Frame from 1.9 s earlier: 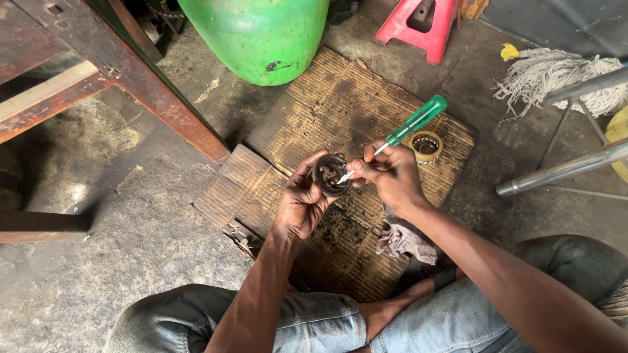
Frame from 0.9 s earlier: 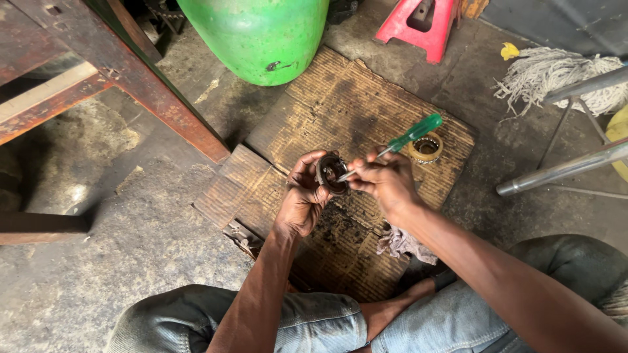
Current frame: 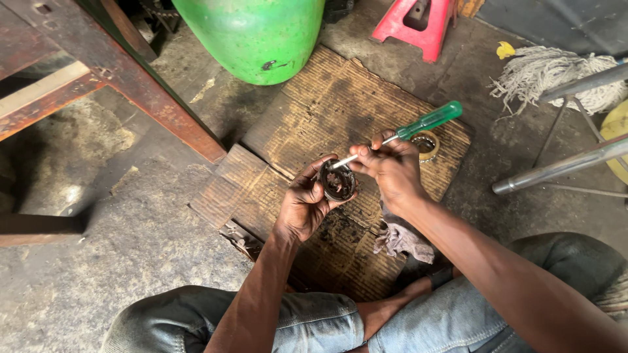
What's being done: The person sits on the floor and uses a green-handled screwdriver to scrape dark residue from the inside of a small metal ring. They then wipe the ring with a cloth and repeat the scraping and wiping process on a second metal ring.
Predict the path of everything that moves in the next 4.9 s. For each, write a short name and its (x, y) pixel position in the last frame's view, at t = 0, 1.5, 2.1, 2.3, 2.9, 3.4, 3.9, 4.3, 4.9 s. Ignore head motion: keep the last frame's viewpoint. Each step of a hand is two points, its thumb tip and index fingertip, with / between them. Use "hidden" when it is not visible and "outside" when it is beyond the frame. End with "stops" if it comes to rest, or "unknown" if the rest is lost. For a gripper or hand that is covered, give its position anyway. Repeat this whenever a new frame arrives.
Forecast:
green-handled screwdriver: (402, 133) (391, 134) (400, 127) (391, 132) (391, 141) (408, 135) (402, 125) (387, 131) (377, 134)
small metal ring: (338, 180) (333, 179) (332, 176) (331, 176) (329, 172) (332, 178) (320, 175) stops
left hand: (318, 180)/(333, 157) (330, 185)/(329, 156) (330, 190)/(327, 155) (329, 188)/(326, 154) (333, 194)/(327, 157) (334, 195)/(328, 158) (330, 191)/(323, 157) stops
right hand: (362, 151)/(369, 148) (356, 156)/(363, 158) (358, 153)/(363, 156) (359, 159)/(361, 159) (361, 163)/(362, 160) (372, 146)/(379, 146) (369, 148)/(367, 144) (356, 155)/(354, 152) (350, 156)/(349, 155)

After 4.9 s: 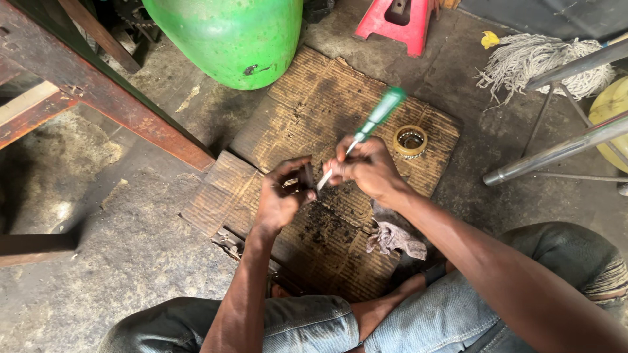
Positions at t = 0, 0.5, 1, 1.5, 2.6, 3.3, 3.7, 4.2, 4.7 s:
green-handled screwdriver: (363, 133) (374, 126) (368, 153) (367, 159) (390, 125) (366, 157) (355, 162) (384, 113) (318, 198)
small metal ring: (307, 180) (303, 174) (286, 184) (284, 171) (307, 174) (294, 178) (295, 178) (293, 178) (287, 176)
left hand: (316, 194)/(312, 159) (297, 174)/(297, 148) (257, 161)/(310, 170) (250, 156)/(296, 160) (320, 186)/(307, 155) (286, 164)/(288, 162) (276, 165)/(294, 170) (272, 164)/(293, 169) (275, 165)/(284, 167)
right hand: (337, 157)/(336, 156) (344, 154)/(342, 150) (349, 165)/(348, 168) (351, 159)/(354, 163) (362, 136)/(363, 129) (346, 156)/(346, 158) (351, 170)/(348, 170) (370, 136)/(370, 129) (363, 188)/(369, 181)

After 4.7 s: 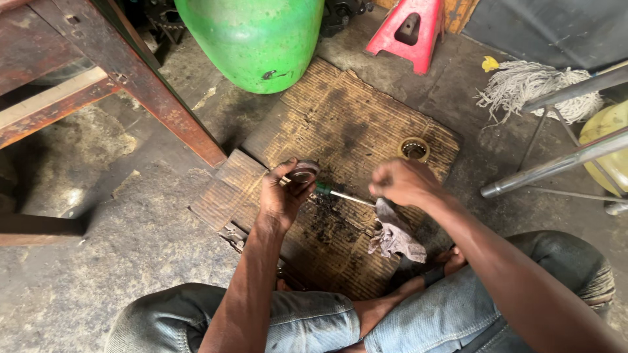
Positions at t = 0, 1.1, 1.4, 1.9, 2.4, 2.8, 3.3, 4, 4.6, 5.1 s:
small metal ring: (302, 174) (343, 187) (338, 195) (345, 209) (343, 200) (335, 198) (336, 181) hidden hidden hidden
stained pale cloth rag: (395, 235) (375, 157) (354, 184) (379, 157) (385, 188) (381, 165) (372, 187) (362, 167) (339, 186) (329, 192)
left hand: (292, 162)/(299, 165) (355, 207)/(330, 139) (351, 215)/(333, 136) (350, 225)/(355, 182) (346, 220)/(351, 181) (340, 220)/(344, 174) (346, 210)/(346, 150) (349, 204)/(340, 169) (300, 167)/(334, 173) (284, 163)/(329, 164)
right hand: (372, 190)/(377, 184) (380, 144)/(370, 142) (348, 199)/(341, 183) (380, 135)/(387, 141) (369, 168)/(373, 156) (387, 131)/(368, 153) (348, 172)/(335, 180) (368, 147)/(352, 161) (350, 162)/(344, 172) (344, 181)/(344, 170)

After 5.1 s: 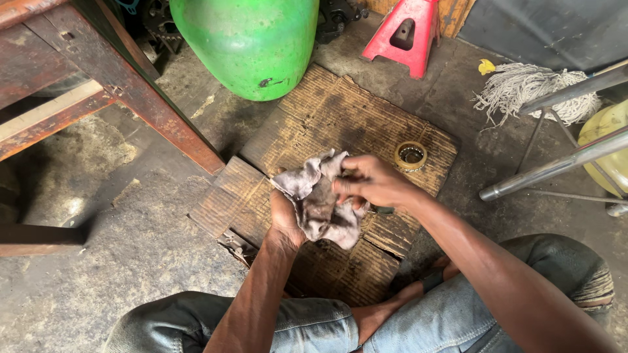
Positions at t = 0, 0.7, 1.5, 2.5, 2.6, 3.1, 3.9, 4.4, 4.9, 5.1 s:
small metal ring: hidden (312, 197) (272, 177) (313, 186) (317, 190) (325, 169) (332, 178) (335, 190) (339, 201) (340, 205)
stained pale cloth rag: (321, 199) (358, 172) (351, 181) (351, 196) (333, 213) (329, 184) (339, 193) (332, 182) (345, 204) (345, 204)
left hand: (276, 170)/(322, 170) (275, 163)/(324, 178) (231, 140)/(291, 149) (270, 151)/(318, 166) (280, 155)/(327, 172) (312, 191)/(334, 193) (318, 168)/(323, 173) (315, 168)/(334, 169) (326, 160)/(338, 171) (322, 163)/(343, 172)
right hand: (337, 187)/(337, 176) (355, 153)/(359, 148) (378, 168)/(355, 155) (344, 201)/(326, 161) (336, 216)/(317, 167) (344, 186)/(333, 166) (338, 155)/(336, 165) (328, 164)/(332, 175) (347, 148)/(345, 180) (355, 143)/(349, 176)

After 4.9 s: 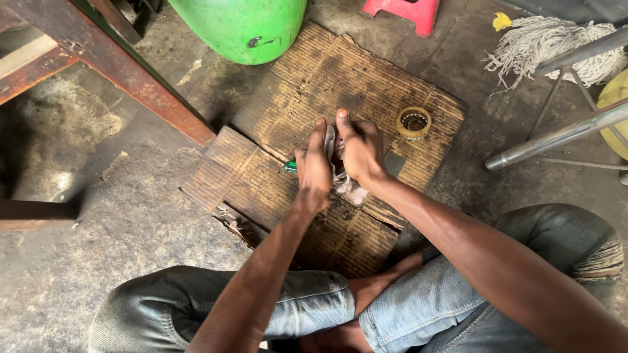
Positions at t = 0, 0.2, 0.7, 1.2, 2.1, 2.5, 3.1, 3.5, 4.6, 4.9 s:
small metal ring: (334, 168) (335, 173) (305, 158) (301, 161) (306, 169) (305, 171) (301, 167) (304, 163) hidden hidden
stained pale cloth rag: (341, 172) (340, 171) (314, 159) (309, 163) (324, 174) (313, 169) (316, 170) (319, 153) (332, 177) (333, 171)
left hand: (320, 124)/(334, 137) (315, 127)/(339, 138) (264, 128)/(312, 126) (250, 144)/(280, 132) (287, 131)/(318, 142) (269, 136)/(302, 139) (276, 138)/(298, 143) (263, 136)/(284, 143) (296, 132)/(324, 151) (302, 127)/(324, 138)
right hand: (342, 110)/(341, 146) (351, 104)/(344, 141) (326, 141)/(323, 132) (327, 153)/(325, 150) (333, 164)/(335, 159) (319, 170)/(317, 153) (323, 170)/(309, 152) (346, 134)/(335, 131) (337, 126)/(322, 148) (339, 118)/(318, 138)

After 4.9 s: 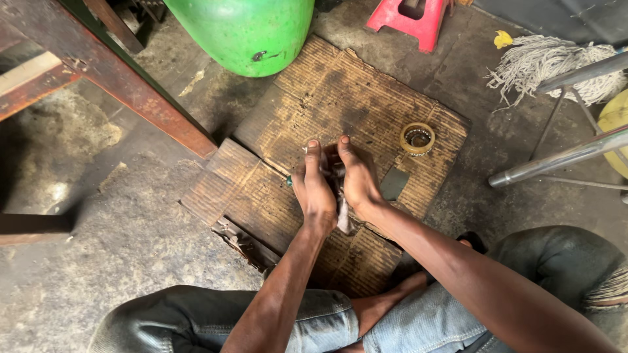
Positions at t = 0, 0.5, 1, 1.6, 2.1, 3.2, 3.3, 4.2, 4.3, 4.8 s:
stained pale cloth rag: (339, 192) (342, 194) (348, 187) (333, 191) (342, 206) (353, 188) (352, 187) (312, 194) (315, 191) (343, 208)
left hand: (308, 148)/(329, 158) (317, 148)/(338, 160) (314, 151)/(334, 163) (291, 157)/(310, 160) (311, 154)/(338, 170) (315, 150)/(347, 164) (311, 154)/(342, 163) (249, 171)/(278, 163) (252, 169)/(276, 165) (306, 163)/(337, 173)
right hand: (345, 139)/(323, 159) (349, 144)/(331, 158) (362, 133)/(343, 152) (335, 166)/(327, 165) (337, 164)/(331, 164) (369, 135)/(365, 168) (366, 125)/(366, 139) (318, 195)/(314, 182) (318, 191)/(318, 170) (331, 153)/(327, 173)

